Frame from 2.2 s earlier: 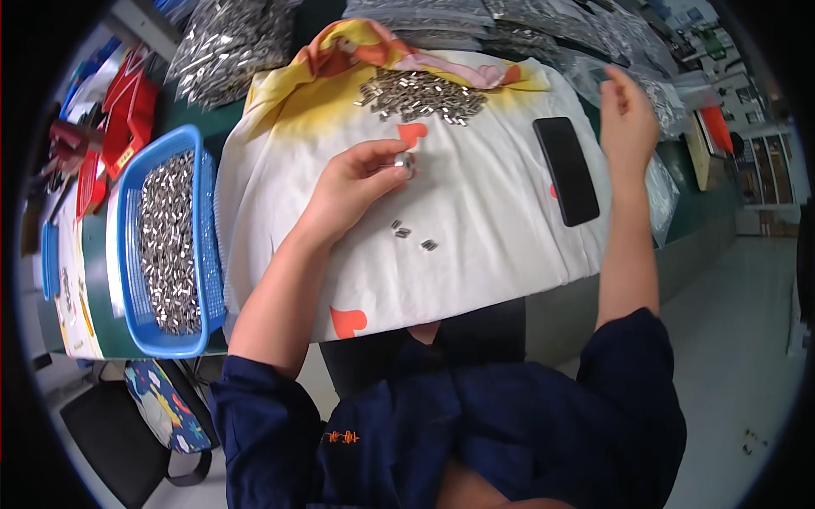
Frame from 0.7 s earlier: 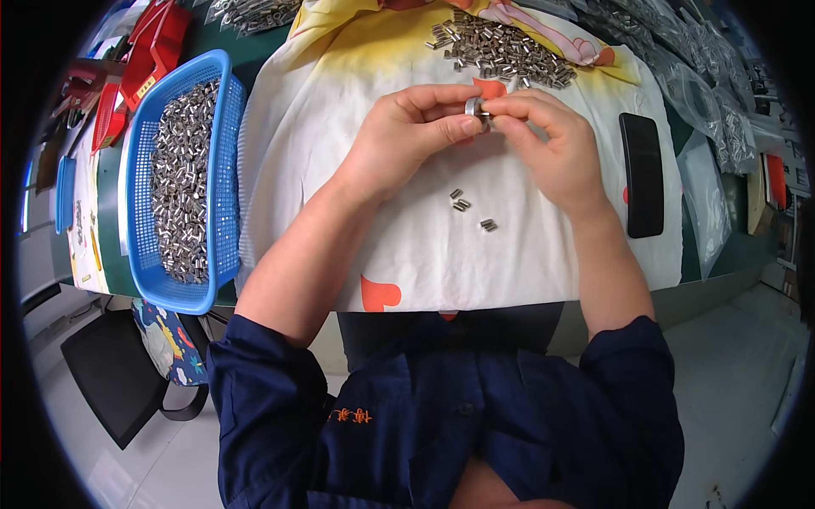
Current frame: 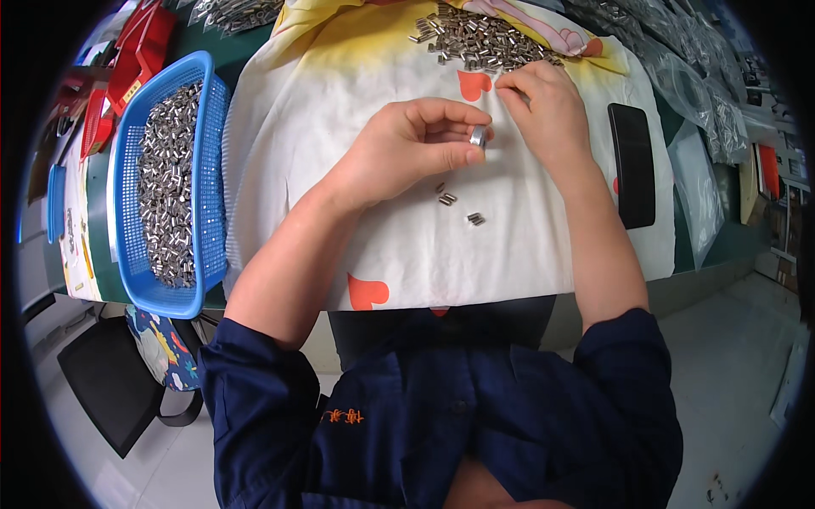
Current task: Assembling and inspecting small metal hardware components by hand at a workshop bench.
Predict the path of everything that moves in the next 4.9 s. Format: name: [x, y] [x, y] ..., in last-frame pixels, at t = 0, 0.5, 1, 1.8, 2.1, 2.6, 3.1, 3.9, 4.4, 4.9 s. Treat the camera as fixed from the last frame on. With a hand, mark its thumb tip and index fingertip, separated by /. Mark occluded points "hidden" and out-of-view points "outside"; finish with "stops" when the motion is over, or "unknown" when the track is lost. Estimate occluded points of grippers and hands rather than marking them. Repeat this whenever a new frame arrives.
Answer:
round steel ring gauge: [479, 136] [463, 106] [467, 117] [467, 112] [468, 109] [467, 119] [475, 125] [463, 106] stops
small metal sleeve: [498, 87] [474, 111] [478, 112] hidden hidden hidden hidden hidden hidden hidden
small metal sleeve: hidden hidden hidden [502, 94] [479, 113] [477, 116] hidden hidden hidden hidden
small metal sleeve: hidden [509, 74] [509, 74] [509, 74] [509, 74] [509, 74] [513, 85] [473, 112] stops
left hand: [474, 152]/[484, 121] [462, 123]/[466, 92] [466, 136]/[470, 104] [464, 127]/[471, 97] [465, 125]/[467, 93] [468, 138]/[471, 107] [471, 143]/[477, 112] [466, 122]/[467, 94] [466, 123]/[464, 96] [464, 123]/[461, 96]
right hand: [507, 88]/[504, 81] [483, 115]/[478, 102] [487, 116]/[481, 105] [509, 96]/[509, 90] [483, 116]/[488, 112] [492, 120]/[487, 109] [517, 90]/[519, 86] [485, 119]/[481, 108] [483, 117]/[484, 111] [483, 118]/[486, 114]

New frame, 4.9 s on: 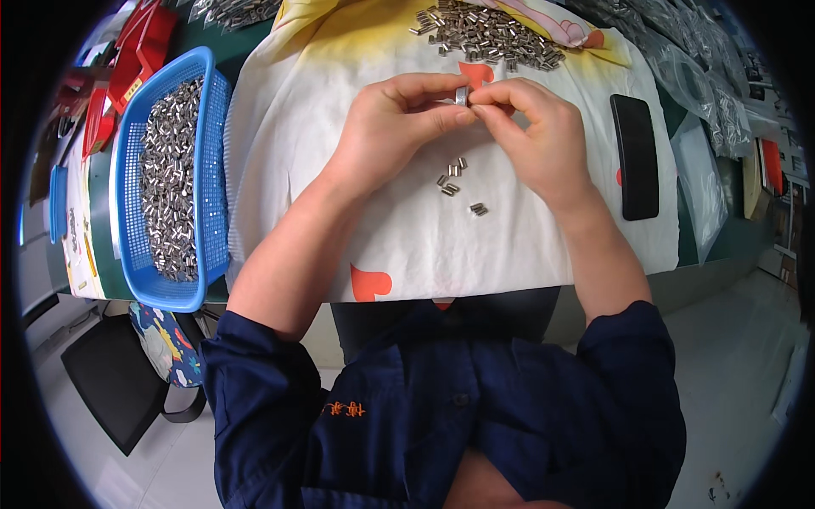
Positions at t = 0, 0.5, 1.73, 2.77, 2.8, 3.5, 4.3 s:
round steel ring gauge: [462, 97] [478, 125] [462, 97] [475, 112] [475, 112] [464, 98] [475, 144]
small metal sleeve: hidden hidden hidden [509, 65] [507, 66] [473, 103] hidden
left hand: [465, 113]/[462, 87] [473, 142]/[477, 113] [465, 115]/[461, 87] [475, 133]/[479, 104] [475, 130]/[477, 101] [470, 115]/[470, 87] [473, 157]/[481, 128]
right hand: [484, 108]/[487, 104] [523, 72]/[522, 65] [481, 108]/[482, 101] [515, 73]/[522, 69] [513, 73]/[521, 69] [487, 107]/[486, 100] [512, 78]/[514, 64]

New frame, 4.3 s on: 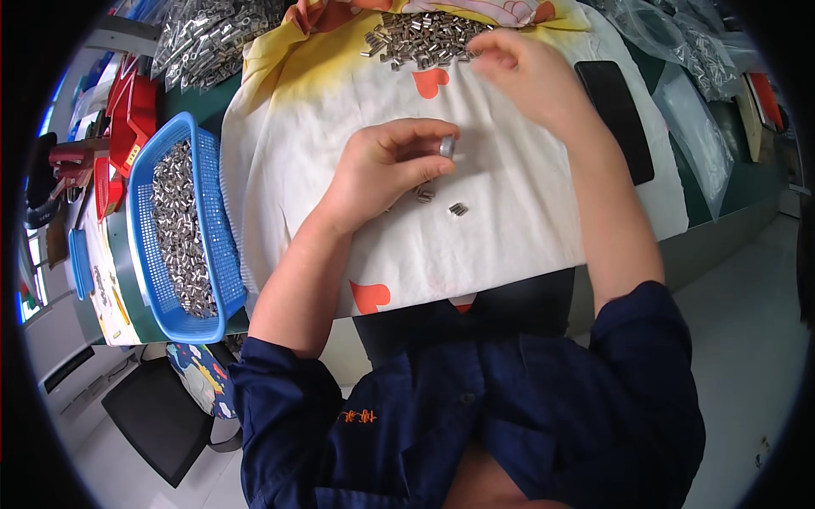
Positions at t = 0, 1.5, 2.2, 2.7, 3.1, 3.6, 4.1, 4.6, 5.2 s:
round steel ring gauge: [447, 148] [420, 101] [442, 119] [421, 102] [425, 107] [438, 114] [427, 107] [421, 103] [446, 119]
small metal sleeve: hidden hidden [445, 71] [446, 87] [435, 110] hidden hidden hidden hidden
small metal sleeve: hidden hidden hidden hidden hidden hidden [451, 85] [431, 106] hidden
left hand: [446, 160]/[450, 131] [425, 115]/[425, 84] [443, 136]/[443, 106] [423, 116]/[424, 85] [429, 121]/[425, 93] [441, 132]/[436, 105] [431, 123]/[429, 96] [426, 116]/[424, 92] [443, 138]/[441, 110]
right hand: [472, 74]/[472, 60] [438, 104]/[434, 96] [457, 74]/[456, 65] [454, 88]/[447, 79] [445, 111]/[439, 101] [458, 98]/[450, 87] [463, 87]/[454, 81] [439, 107]/[438, 98] [453, 73]/[441, 64]

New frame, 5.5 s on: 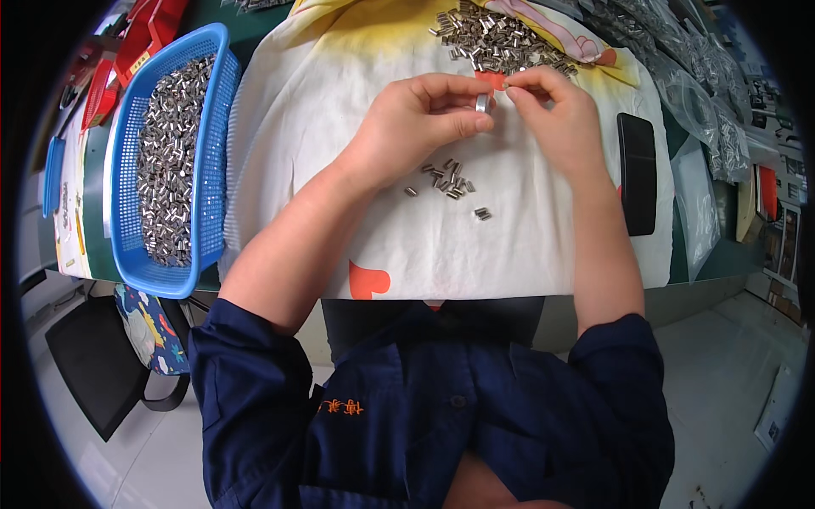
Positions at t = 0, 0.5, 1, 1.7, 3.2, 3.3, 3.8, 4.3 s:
round steel ring gauge: [483, 103] [478, 101] [494, 129] [480, 96] stops
small metal sleeve: [506, 85] [488, 110] hidden hidden hidden hidden hidden hidden
left hand: [485, 121]/[486, 93] [482, 115]/[479, 91] [488, 146]/[491, 119] [483, 113]/[486, 83] [472, 97]/[481, 71] [477, 104]/[484, 77] [481, 112]/[482, 82] [479, 112]/[483, 79]
right hand: [511, 94]/[506, 88] [497, 112]/[499, 106] [517, 84]/[515, 71] [498, 107]/[497, 99] [503, 101]/[498, 92] [501, 104]/[496, 94] [501, 104]/[501, 96] [506, 105]/[503, 96]

